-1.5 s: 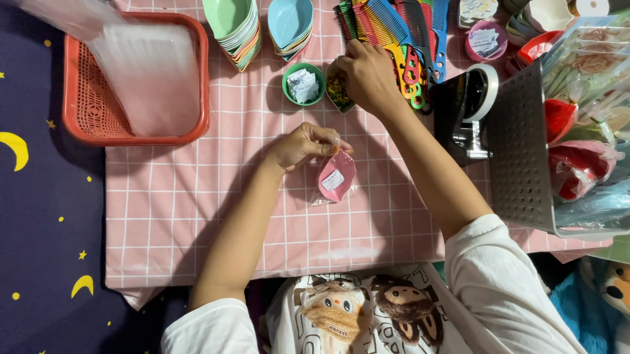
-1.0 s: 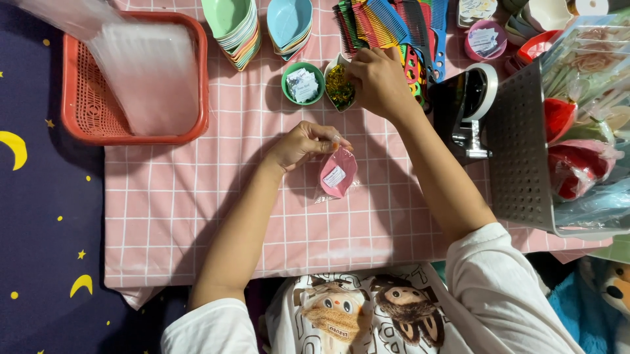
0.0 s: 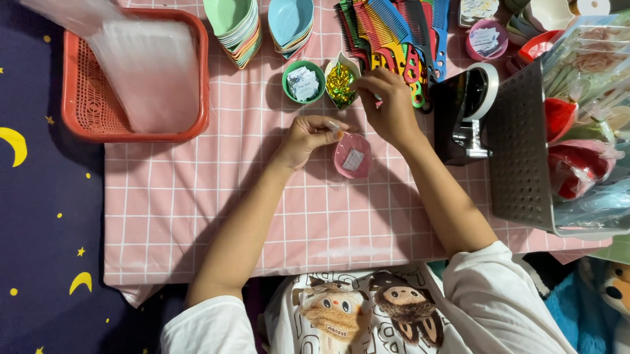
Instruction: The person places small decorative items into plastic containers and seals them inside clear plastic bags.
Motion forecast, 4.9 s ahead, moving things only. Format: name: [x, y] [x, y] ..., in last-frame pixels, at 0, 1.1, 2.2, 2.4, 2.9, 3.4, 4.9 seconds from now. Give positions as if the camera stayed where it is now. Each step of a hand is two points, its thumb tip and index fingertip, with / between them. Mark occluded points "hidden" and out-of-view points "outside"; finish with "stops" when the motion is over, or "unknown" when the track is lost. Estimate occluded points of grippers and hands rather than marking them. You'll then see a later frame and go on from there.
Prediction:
pink leaf-shaped dish in clear plastic bag: [352, 156] [358, 161] [352, 185] [348, 173] [344, 168] [342, 172] [348, 154]
gold twist tie: hidden [350, 135] [349, 161] [346, 148] hidden hidden hidden
left hand: [344, 135]/[346, 128] [352, 139]/[338, 121] [352, 162]/[343, 134] [345, 150]/[341, 124] [342, 140]/[349, 134] [341, 140]/[345, 143] [342, 139]/[356, 138]
right hand: [356, 87]/[351, 85] [365, 140]/[367, 100] [348, 164]/[349, 156] [351, 151]/[353, 146] [350, 147]/[354, 144] [346, 150]/[351, 145] [355, 135]/[359, 123]

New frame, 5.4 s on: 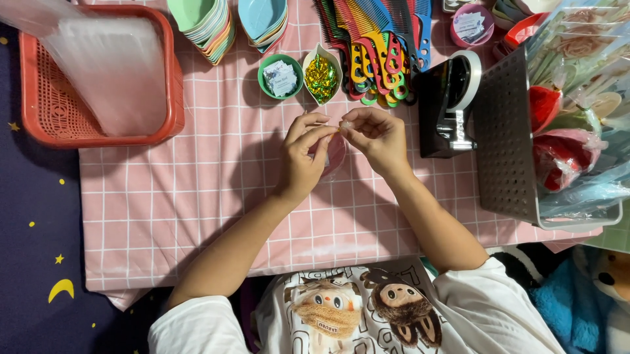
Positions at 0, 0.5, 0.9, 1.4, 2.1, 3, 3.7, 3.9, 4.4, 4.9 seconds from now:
pink leaf-shaped dish in clear plastic bag: [334, 154] [334, 155] [336, 154] [344, 176] [345, 169] [336, 157] [336, 157] [336, 158] [334, 163] [335, 165]
left hand: [327, 132]/[336, 130] [334, 133]/[340, 130] [335, 133]/[339, 128] [344, 145]/[345, 143] [349, 146]/[348, 141] [338, 138]/[338, 135] [335, 140]/[340, 137] [338, 140]/[340, 138] [336, 136]/[337, 137] [337, 135]/[340, 130]
right hand: [338, 132]/[344, 117] [339, 129]/[342, 119] [347, 117]/[345, 112] [338, 136]/[339, 122] [343, 131]/[346, 116] [343, 140]/[344, 129] [343, 141]/[345, 131] stops

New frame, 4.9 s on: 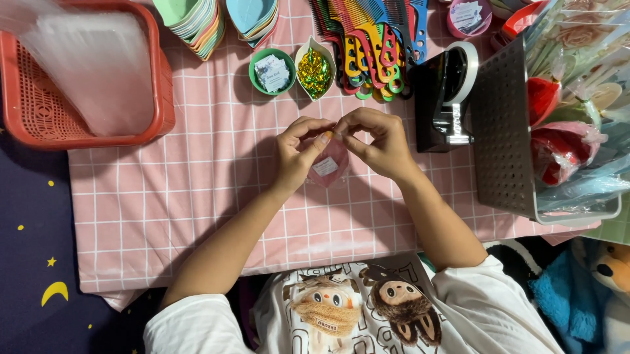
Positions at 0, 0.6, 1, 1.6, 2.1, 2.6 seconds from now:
pink leaf-shaped dish in clear plastic bag: [329, 162] [325, 173] [329, 175] [337, 164] [480, 141] outside
gold twist tie: [328, 134] [332, 135] [328, 135] [323, 134] [557, 133] hidden
left hand: [330, 131]/[333, 125] [335, 133]/[338, 132] [335, 139]/[337, 135] [315, 118]/[320, 127] [328, 130]/[328, 137] [330, 130]/[329, 136]
right hand: [338, 136]/[337, 131] [336, 130]/[336, 113] [336, 130]/[337, 109] [335, 149]/[330, 130] [521, 139]/[541, 120] outside

